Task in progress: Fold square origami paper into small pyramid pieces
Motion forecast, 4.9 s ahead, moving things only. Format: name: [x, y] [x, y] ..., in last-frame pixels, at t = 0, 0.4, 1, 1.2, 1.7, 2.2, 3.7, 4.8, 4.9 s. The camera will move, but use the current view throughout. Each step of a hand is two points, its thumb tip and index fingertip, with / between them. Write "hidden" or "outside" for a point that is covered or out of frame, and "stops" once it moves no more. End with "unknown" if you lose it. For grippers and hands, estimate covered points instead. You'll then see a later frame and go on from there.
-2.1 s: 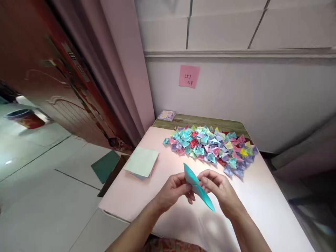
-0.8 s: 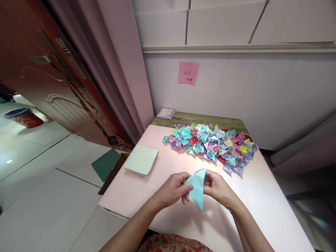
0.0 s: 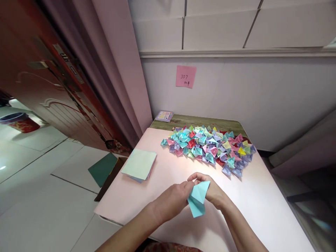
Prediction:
turquoise origami paper: [198, 198] [181, 170] [187, 177] [188, 176] [190, 176] [191, 175] [192, 181] [190, 183] [191, 184]
left hand: [193, 198]/[201, 190] [186, 175]/[189, 188] [181, 169]/[183, 180] [189, 176]/[190, 177] [189, 179]/[192, 175] [191, 179]/[193, 178] [193, 182]/[195, 185] [188, 182]/[189, 182] [189, 183]/[189, 180]
right hand: [190, 191]/[189, 184] [209, 168]/[201, 165] [193, 178]/[197, 184] [192, 178]/[196, 183] [199, 184]/[202, 173] [203, 184]/[200, 186] [196, 183]/[194, 181] [194, 179]/[188, 184] [193, 181]/[189, 185]

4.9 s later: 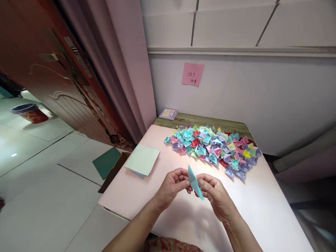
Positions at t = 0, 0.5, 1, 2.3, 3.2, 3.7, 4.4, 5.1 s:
left hand: [193, 181]/[192, 179] [193, 181]/[192, 179] [192, 187]/[200, 185] [194, 180]/[194, 189] [198, 182]/[200, 184] [196, 182]/[197, 184] [192, 180]/[192, 186] [192, 177]/[193, 173]
right hand: [198, 180]/[193, 183] [199, 184]/[193, 181] [193, 185]/[195, 183] [195, 182]/[196, 184] [197, 183]/[196, 183] [195, 184]/[194, 175] [194, 182]/[193, 186] [195, 184]/[191, 180]

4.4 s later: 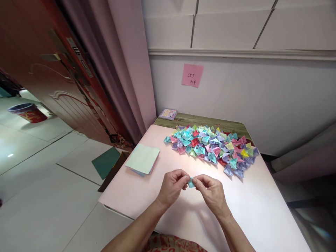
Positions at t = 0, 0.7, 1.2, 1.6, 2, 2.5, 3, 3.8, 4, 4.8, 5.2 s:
turquoise origami paper: [191, 183] [189, 176] [190, 176] [189, 177] [193, 177] [194, 177] [193, 177] [194, 179] [194, 179] [193, 185] [194, 182]
left hand: [191, 177]/[191, 183] [192, 175]/[193, 171] [191, 176]/[194, 172] [190, 178]/[193, 174] [190, 182]/[198, 171] [194, 179]/[195, 174] [194, 182]/[194, 178] [194, 180]/[193, 181] [194, 181]/[195, 183] [196, 182]/[193, 172] [197, 187]/[195, 179]
right hand: [193, 179]/[192, 184] [194, 182]/[190, 177] [192, 182]/[190, 177] [192, 180]/[189, 178] [198, 180]/[192, 174] [200, 179]/[196, 176] [199, 182]/[194, 178] [198, 183]/[197, 183] [198, 183]/[196, 183] [194, 180]/[199, 173] [196, 184]/[194, 176]

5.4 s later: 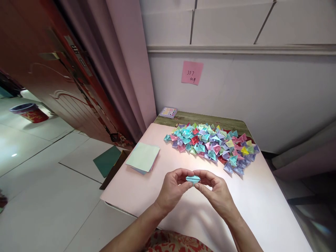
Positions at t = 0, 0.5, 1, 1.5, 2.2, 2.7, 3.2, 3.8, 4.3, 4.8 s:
turquoise origami paper: [193, 180] [190, 179] [189, 188] [187, 195] [190, 198] [192, 200] [191, 199] [191, 199] [192, 196] hidden
left hand: [195, 184]/[194, 176] [191, 180]/[194, 176] [188, 188]/[187, 196] [164, 179]/[164, 174] [187, 195]/[189, 197] [190, 198]/[192, 197] [184, 198]/[187, 198] [187, 198]/[189, 199] [189, 198]/[189, 197] [188, 194]/[190, 195]
right hand: [194, 183]/[193, 174] [197, 181]/[193, 178] [191, 190]/[190, 193] [209, 190]/[207, 187] [191, 193]/[191, 195] [196, 198]/[194, 198] [198, 201]/[194, 198] [198, 200]/[193, 196] [196, 199]/[193, 197] [198, 200]/[194, 199]

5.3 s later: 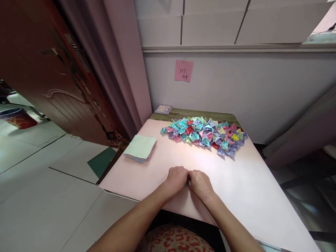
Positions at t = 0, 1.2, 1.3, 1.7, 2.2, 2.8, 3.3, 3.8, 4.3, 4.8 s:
pale green origami paper: [140, 146] [140, 146] [140, 146] [140, 146] [140, 147] [141, 145] [139, 144] [138, 145] [168, 151] [178, 163]
left hand: [184, 177]/[186, 180] [164, 171]/[167, 173] [163, 170]/[166, 170] [152, 156]/[148, 148] [148, 156]/[145, 152] [141, 154]/[144, 155] [140, 150]/[139, 152] [136, 149]/[137, 149] [167, 166]/[171, 163] [165, 164]/[162, 158]
right hand: [193, 179]/[189, 180] [188, 155]/[187, 158] [189, 157]/[189, 160] [189, 160]/[189, 161] [189, 160]/[189, 161] [190, 160]/[189, 161] [189, 160]/[189, 161] [189, 160]/[189, 161] [189, 163]/[196, 148] [189, 165]/[190, 169]

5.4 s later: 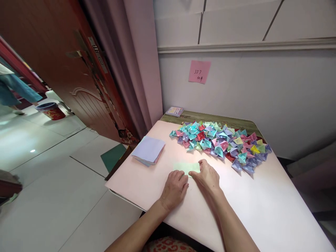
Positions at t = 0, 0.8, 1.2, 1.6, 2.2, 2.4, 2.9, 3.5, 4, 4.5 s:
pale green origami paper: [186, 169] [188, 157] [189, 160] [190, 158] [192, 162] [193, 165] [196, 161] [203, 173] [202, 173] [196, 165]
left hand: [186, 184]/[191, 180] [190, 157]/[190, 156] [192, 161]/[192, 160] [195, 165]/[195, 164] [187, 158]/[191, 160] [189, 159]/[191, 160] [195, 164]/[196, 166] [199, 170]/[199, 173] [199, 168]/[197, 171] [192, 162]/[193, 166]
right hand: [192, 171]/[199, 165] [200, 162]/[200, 156] [201, 169]/[198, 165] [200, 164]/[202, 162] [198, 166]/[196, 167] [196, 167]/[195, 168] [199, 164]/[200, 162] [199, 165]/[199, 162] [204, 161]/[203, 159] [201, 164]/[197, 165]

